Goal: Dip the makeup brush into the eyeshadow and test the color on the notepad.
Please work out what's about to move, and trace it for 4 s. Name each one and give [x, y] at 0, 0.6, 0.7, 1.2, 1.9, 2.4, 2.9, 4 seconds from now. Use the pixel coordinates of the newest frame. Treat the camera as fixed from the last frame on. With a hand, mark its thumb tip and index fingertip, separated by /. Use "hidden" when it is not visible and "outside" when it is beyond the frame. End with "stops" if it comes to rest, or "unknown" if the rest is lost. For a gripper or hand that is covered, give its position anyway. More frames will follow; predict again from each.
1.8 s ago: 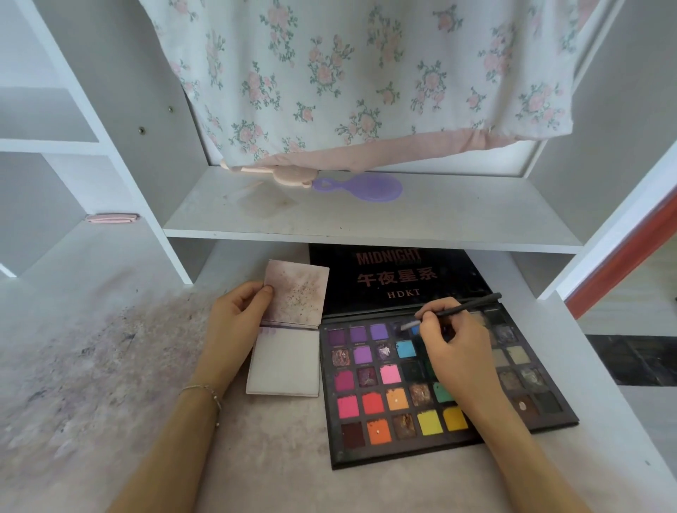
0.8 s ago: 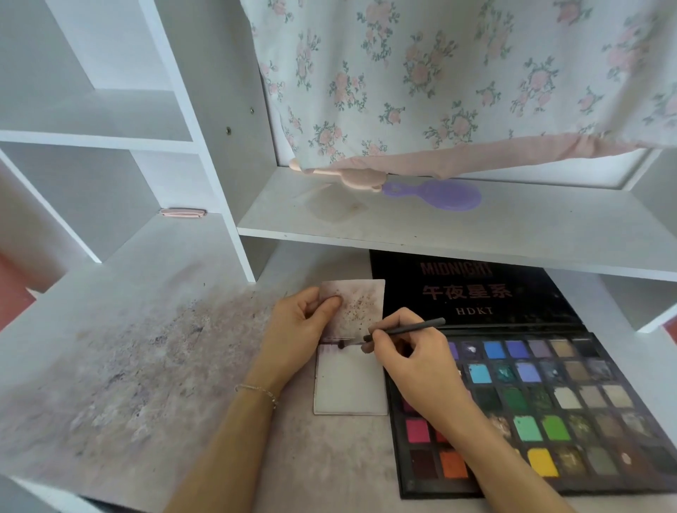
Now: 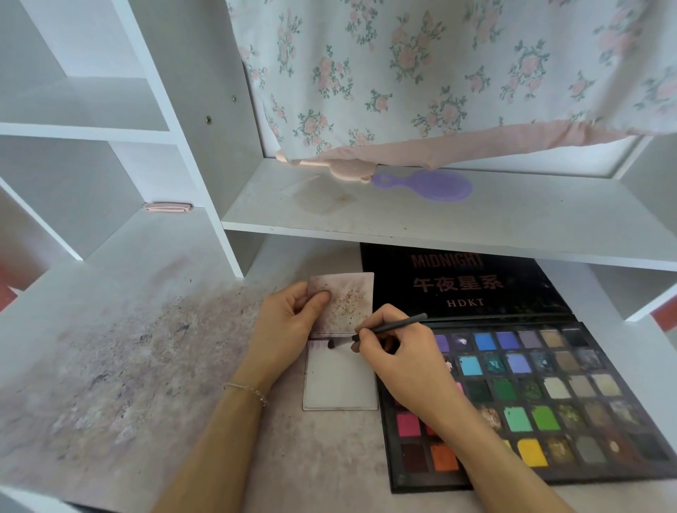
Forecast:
black makeup brush: [378, 330] [379, 330] [378, 329] [394, 319] [570, 319] [547, 323] [549, 324] [395, 325]
right hand: [358, 330]/[357, 336] [358, 331]/[357, 337] [357, 329]/[357, 336] [373, 316]/[365, 319] [538, 314]/[532, 321] [516, 319]/[513, 329] [517, 321]/[515, 327] [369, 326]/[365, 329]

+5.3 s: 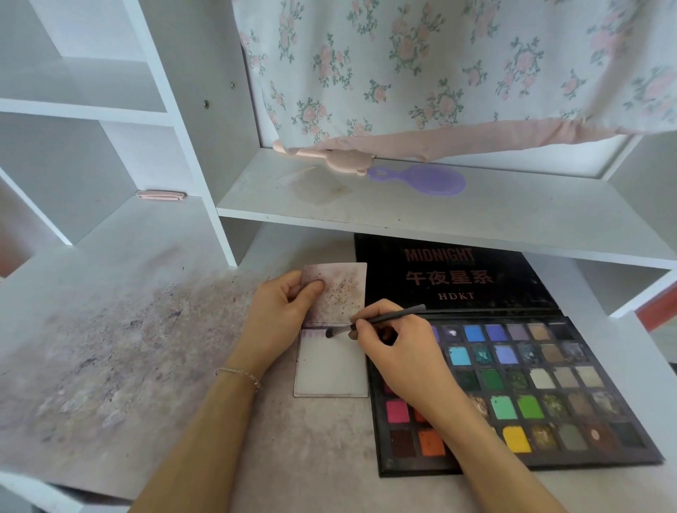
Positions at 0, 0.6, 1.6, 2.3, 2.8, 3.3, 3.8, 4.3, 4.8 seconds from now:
black makeup brush: [377, 319] [471, 302] [561, 343] [572, 346] [430, 329] [390, 319] [384, 324] stops
right hand: [354, 319]/[348, 324] [438, 293]/[428, 288] [518, 329]/[518, 327] [525, 331]/[525, 329] [397, 326]/[391, 327] [363, 318]/[363, 318] [359, 325]/[356, 328] stops

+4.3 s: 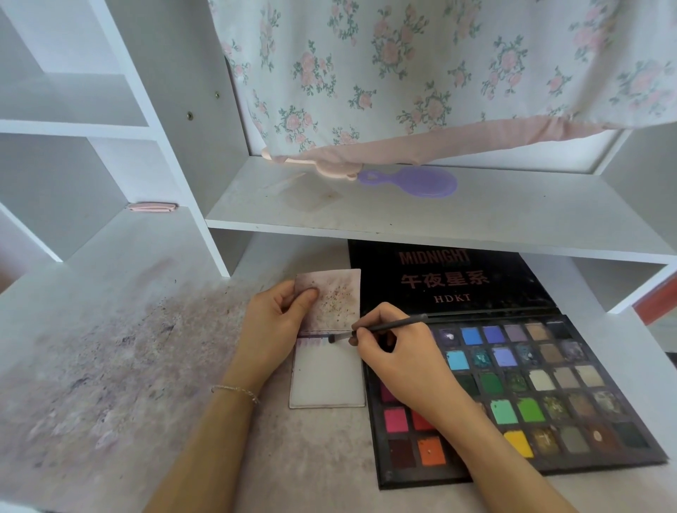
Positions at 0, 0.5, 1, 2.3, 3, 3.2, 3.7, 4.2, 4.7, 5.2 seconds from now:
black makeup brush: [379, 328] [379, 328] [393, 319] [587, 333] [587, 328] [507, 321] [394, 326] [386, 333] stops
right hand: [355, 331]/[351, 333] [354, 331]/[350, 335] [366, 317]/[358, 319] [549, 326]/[541, 326] [538, 322]/[534, 323] [468, 322]/[466, 320] [366, 328]/[369, 334] [359, 337]/[360, 342] stops

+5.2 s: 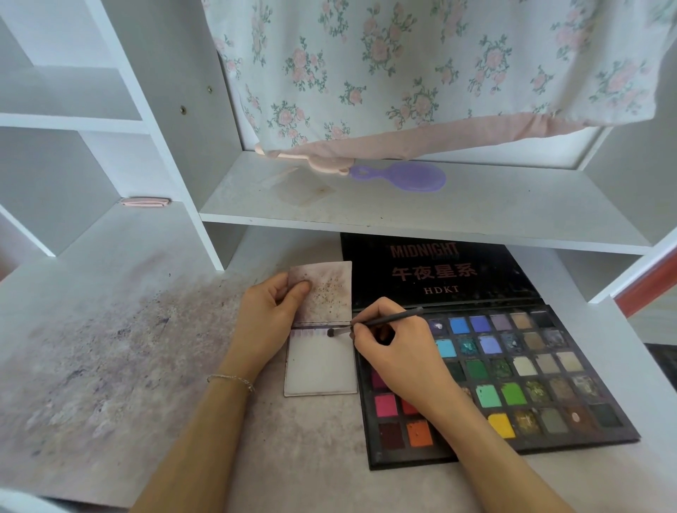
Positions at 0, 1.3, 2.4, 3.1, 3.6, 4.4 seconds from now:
black makeup brush: [376, 322] [499, 312] [583, 320] [590, 320] [418, 311] [382, 319]
right hand: [352, 325]/[349, 328] [458, 306]/[453, 303] [551, 313]/[545, 314] [549, 307]/[544, 312] [385, 313]/[379, 318] [356, 323]/[349, 326]

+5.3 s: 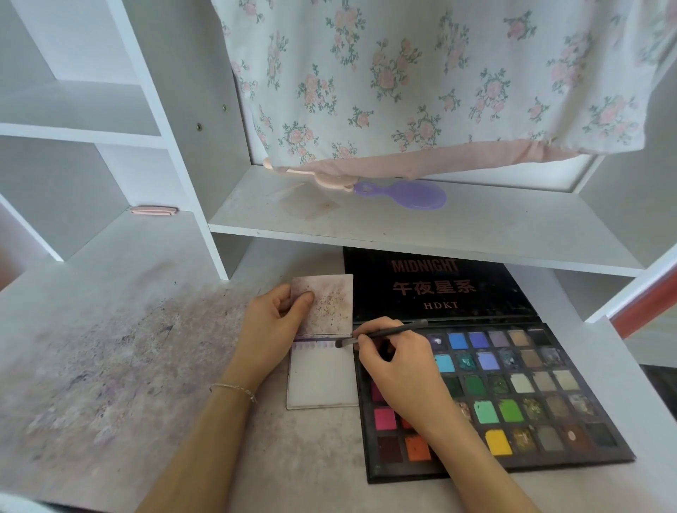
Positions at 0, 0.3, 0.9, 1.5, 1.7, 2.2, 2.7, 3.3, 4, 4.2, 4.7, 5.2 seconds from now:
black makeup brush: [382, 333] [400, 327] [574, 347] [603, 351] [606, 351] [573, 342] [408, 326] [394, 328] [392, 328] [403, 320] [459, 370] [447, 365]
right hand: [357, 334]/[350, 334] [370, 324]/[362, 323] [538, 331]/[529, 328] [575, 338]/[571, 334] [576, 336]/[574, 337] [535, 328]/[537, 327] [385, 323]/[382, 328] [371, 327]/[369, 332] [371, 327]/[368, 333] [382, 320]/[369, 317] [426, 361]/[414, 355] [419, 353]/[412, 353]

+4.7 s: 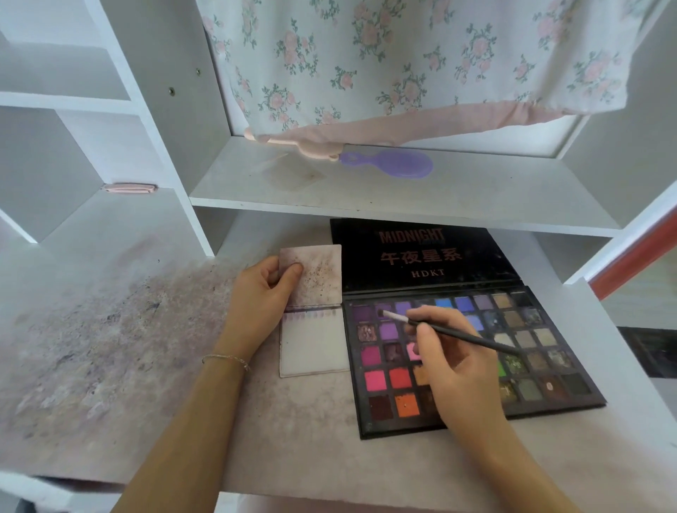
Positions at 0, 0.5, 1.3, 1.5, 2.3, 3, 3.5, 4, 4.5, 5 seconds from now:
black makeup brush: [445, 330] [435, 327] [415, 303] [414, 302] [425, 296] [337, 297] [332, 302] [330, 304] [329, 303] [342, 296]
right hand: [414, 324]/[402, 318] [407, 317]/[401, 317] [390, 296]/[386, 314] [388, 297]/[385, 315] [398, 290]/[388, 302] [315, 302]/[310, 306] [310, 309]/[306, 315] [308, 308]/[304, 314] [308, 308]/[304, 314] [319, 297]/[309, 300]

